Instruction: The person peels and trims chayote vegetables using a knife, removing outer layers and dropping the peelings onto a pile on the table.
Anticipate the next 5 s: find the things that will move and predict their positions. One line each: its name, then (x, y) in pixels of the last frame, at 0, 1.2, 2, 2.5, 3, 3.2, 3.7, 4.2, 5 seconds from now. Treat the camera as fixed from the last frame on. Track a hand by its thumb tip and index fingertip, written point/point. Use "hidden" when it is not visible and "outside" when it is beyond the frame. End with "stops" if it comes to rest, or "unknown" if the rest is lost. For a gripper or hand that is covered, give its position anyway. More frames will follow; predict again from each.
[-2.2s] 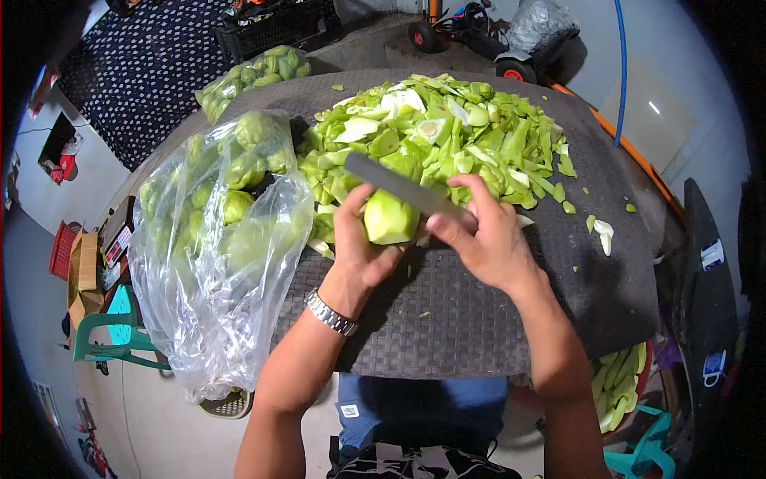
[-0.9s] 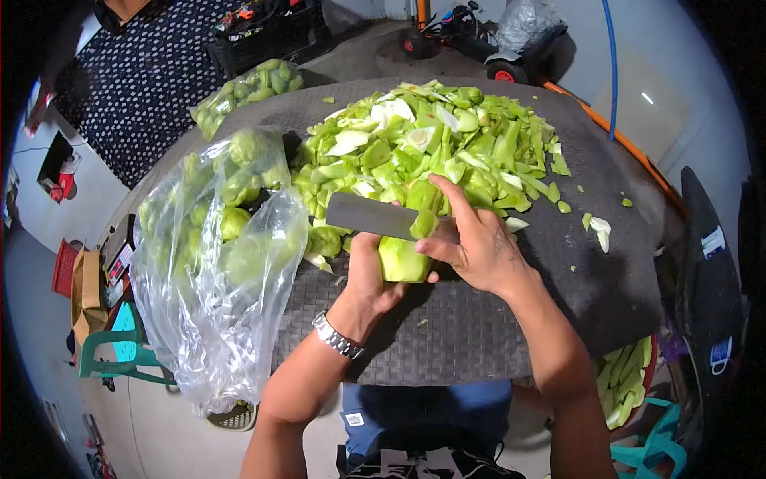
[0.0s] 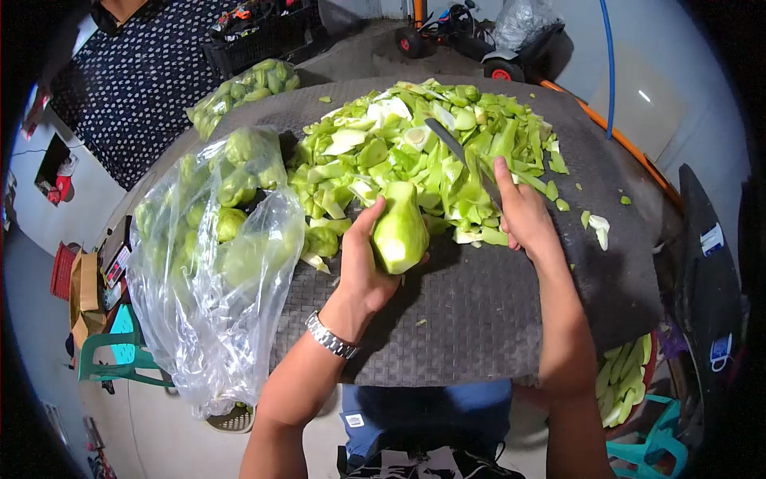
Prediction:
pale green chayote: (400, 230) (395, 234) (390, 232) (395, 225) (405, 237) (410, 242) (424, 250) (398, 231) (383, 226)
broad steel knife: (469, 163) (378, 267) (371, 268) (381, 248) (393, 221) (401, 207) (459, 154) (486, 156) (368, 260)
left hand: (380, 197)/(411, 197) (368, 188)/(418, 194) (365, 190)/(410, 192) (370, 198)/(410, 195) (376, 208)/(401, 193) (375, 207)/(415, 207) (404, 209)/(453, 226) (376, 199)/(410, 200) (356, 194)/(407, 192)
right hand: (490, 161)/(493, 215) (395, 290)/(411, 201) (389, 301)/(402, 204) (398, 278)/(412, 195) (411, 254)/(435, 170) (420, 234)/(434, 171) (478, 181)/(483, 173) (504, 153)/(471, 181) (390, 291)/(399, 204)

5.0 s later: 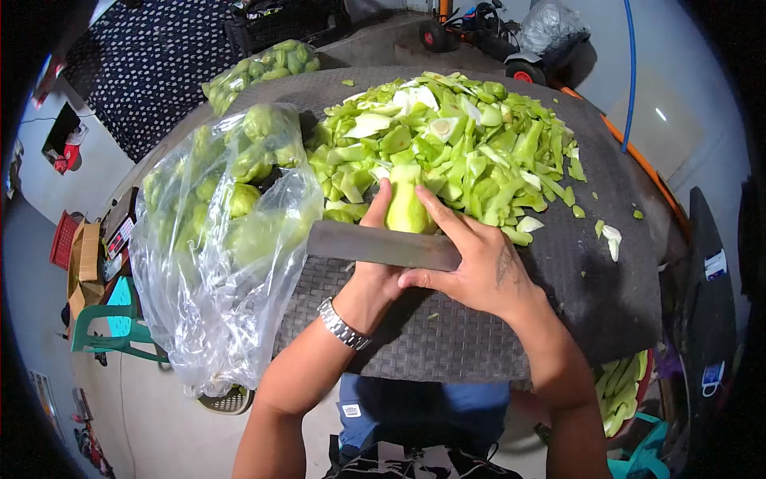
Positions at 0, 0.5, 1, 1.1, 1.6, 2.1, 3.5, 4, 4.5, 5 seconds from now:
pale green chayote: (407, 213) (406, 217) (410, 208) (414, 206) (418, 209) (429, 226) (426, 214) (436, 232) (434, 226) (417, 214)
broad steel knife: (390, 247) (387, 252) (389, 247) (396, 244) (421, 224) (432, 194) (399, 242) (425, 203) (495, 169) (388, 250)
left hand: (382, 178)/(433, 181) (383, 180)/(429, 182) (393, 180)/(434, 181) (396, 179)/(435, 177) (395, 177)/(432, 182) (413, 191)/(450, 201) (407, 184)/(442, 189) (420, 206)/(441, 205) (411, 186)/(447, 196) (394, 184)/(436, 185)
right hand: (409, 281)/(427, 192) (405, 282)/(425, 194) (409, 279)/(425, 182) (415, 274)/(434, 174) (438, 253)/(468, 156) (455, 225)/(472, 166) (418, 274)/(455, 180) (445, 233)/(469, 164) (506, 167)/(500, 197) (406, 285)/(444, 193)

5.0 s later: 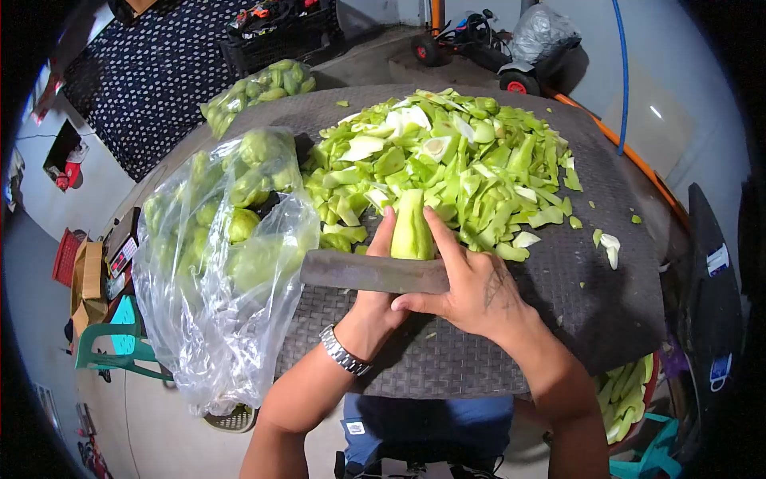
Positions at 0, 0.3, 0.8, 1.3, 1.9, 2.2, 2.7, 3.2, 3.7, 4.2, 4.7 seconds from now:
pale green chayote: (410, 237) (410, 237) (426, 251) (430, 243) (430, 255) (424, 250) (403, 241) (399, 240) (405, 239) (409, 243) (412, 237)
broad steel knife: (383, 274) (383, 276) (396, 249) (391, 261) (440, 190) (476, 184) (379, 268) (376, 275) (379, 271) (435, 194) (387, 262)
left hand: (387, 209)/(429, 207) (385, 210)/(424, 206) (406, 221)/(433, 225) (409, 215)/(442, 217) (413, 219)/(446, 233) (407, 212)/(436, 223) (381, 214)/(419, 211) (377, 213)/(417, 208) (386, 213)/(420, 213) (389, 210)/(422, 216) (389, 212)/(427, 210)
right hand: (401, 308)/(437, 216) (400, 309)/(438, 204) (419, 276)/(456, 182) (417, 292)/(454, 193) (459, 221)/(497, 182) (504, 191)/(518, 198) (394, 305)/(426, 215) (393, 302)/(421, 217) (399, 298)/(420, 215) (464, 209)/(486, 202) (404, 293)/(444, 206)

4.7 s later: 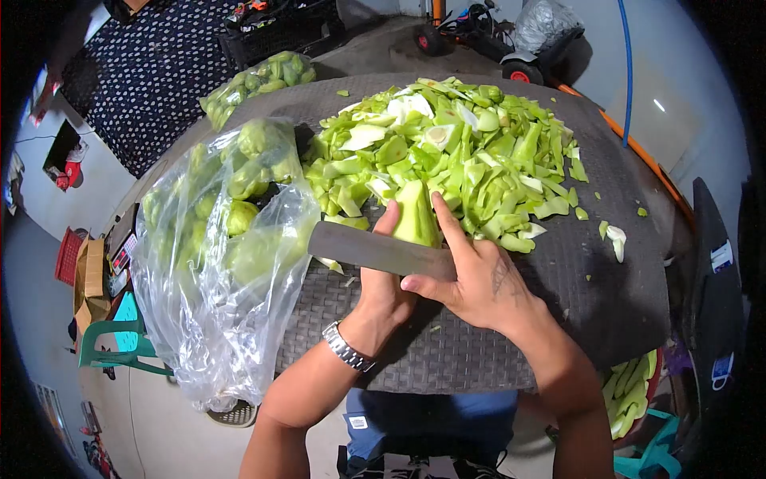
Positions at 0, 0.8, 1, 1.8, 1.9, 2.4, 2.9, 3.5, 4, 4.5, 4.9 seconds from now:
pale green chayote: (415, 228) (429, 242) (431, 252) (412, 247) (409, 239) (405, 243) (406, 240) (413, 235) (407, 231) (408, 230) (425, 251)
broad steel knife: (389, 254) (400, 241) (425, 219) (407, 228) (384, 276) (379, 288) (386, 277) (467, 171) (382, 277) (383, 269) (422, 216)
left hand: (391, 202)/(430, 199) (397, 211)/(437, 216) (408, 218)/(448, 224) (386, 209)/(415, 205) (387, 205)/(427, 202) (390, 207)/(428, 210) (391, 207)/(419, 210) (387, 195)/(426, 195) (383, 196)/(429, 194) (388, 202)/(430, 196) (402, 208)/(439, 216)
right hand: (407, 286)/(448, 195) (426, 272)/(460, 172) (444, 246)/(467, 168) (425, 272)/(450, 201) (407, 307)/(425, 204) (402, 316)/(416, 210) (408, 303)/(409, 217) (484, 191)/(470, 196) (405, 308)/(432, 205) (405, 303)/(428, 199) (440, 257)/(470, 158)

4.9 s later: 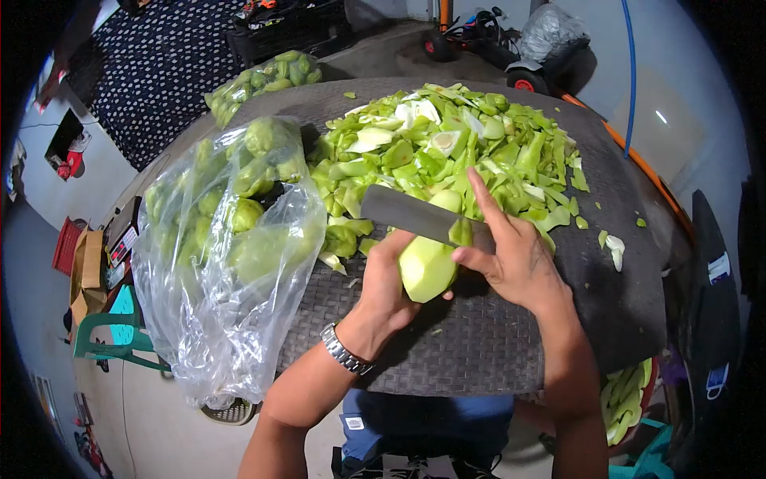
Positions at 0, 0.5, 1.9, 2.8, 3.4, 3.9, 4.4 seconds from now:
pale green chayote: (430, 255) (428, 244) (415, 226) (415, 228) (425, 229) (435, 232) (428, 241)
broad steel knife: (429, 220) (416, 244) (397, 260) (402, 256) (424, 229) (415, 252) (467, 176)
left hand: (409, 211)/(444, 221) (409, 212)/(444, 219) (394, 200)/(428, 198) (394, 197)/(438, 200) (390, 205)/(438, 213) (407, 205)/(458, 218) (414, 206)/(449, 218)
right hand: (446, 261)/(477, 165) (438, 280)/(479, 175) (413, 290)/(452, 202) (423, 286)/(455, 211) (448, 258)/(482, 196) (439, 284)/(481, 178) (492, 212)/(518, 175)

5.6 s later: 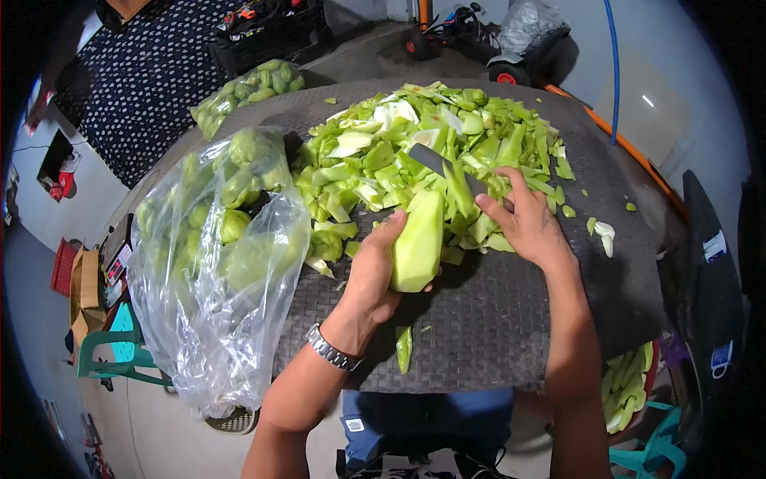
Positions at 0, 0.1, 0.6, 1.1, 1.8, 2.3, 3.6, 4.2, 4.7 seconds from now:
pale green chayote: (418, 243) (415, 243) (416, 235) (411, 238) (424, 247) (457, 296) (377, 239) (402, 243) (429, 291)
broad steel knife: (450, 172) (429, 197) (397, 242) (403, 234) (472, 184) (424, 208) (381, 225) (434, 226) (431, 299)
left hand: (400, 211)/(430, 222) (394, 211)/(425, 222) (384, 216)/(412, 212) (381, 216)/(405, 216) (431, 229)/(434, 218) (464, 325)/(471, 218) (356, 197)/(386, 200) (385, 211)/(413, 211) (401, 246)/(438, 258)
right hand: (473, 200)/(497, 172) (451, 222)/(475, 179) (422, 259)/(452, 176) (426, 256)/(460, 177) (498, 196)/(527, 166) (496, 180)/(479, 177) (392, 271)/(408, 220) (459, 282)/(450, 255) (445, 360)/(459, 288)

